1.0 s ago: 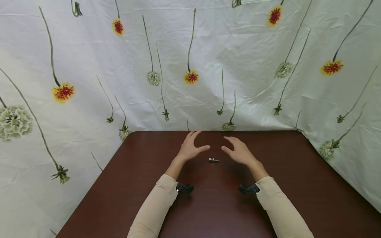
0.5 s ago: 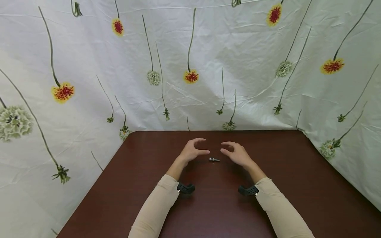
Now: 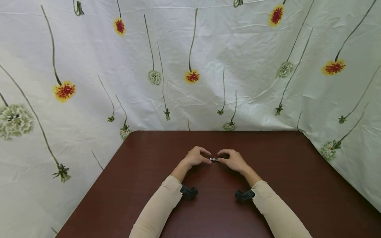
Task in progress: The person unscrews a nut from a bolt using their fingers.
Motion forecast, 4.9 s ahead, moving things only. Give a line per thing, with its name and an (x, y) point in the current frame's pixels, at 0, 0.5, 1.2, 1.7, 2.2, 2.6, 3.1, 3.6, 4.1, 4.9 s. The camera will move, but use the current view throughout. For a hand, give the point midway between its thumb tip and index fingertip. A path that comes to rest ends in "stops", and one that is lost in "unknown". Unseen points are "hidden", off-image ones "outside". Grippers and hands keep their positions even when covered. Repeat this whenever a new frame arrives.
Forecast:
silver metal bolt: (214, 160) (215, 160) (215, 155) (216, 146) (216, 141) stops
small metal nut: (214, 160) (214, 160) (214, 155) (216, 146) (216, 141) stops
left hand: (204, 158) (204, 160) (205, 155) (207, 146) (207, 141) stops
right hand: (209, 156) (210, 161) (211, 154) (213, 147) (212, 141) (210, 142) stops

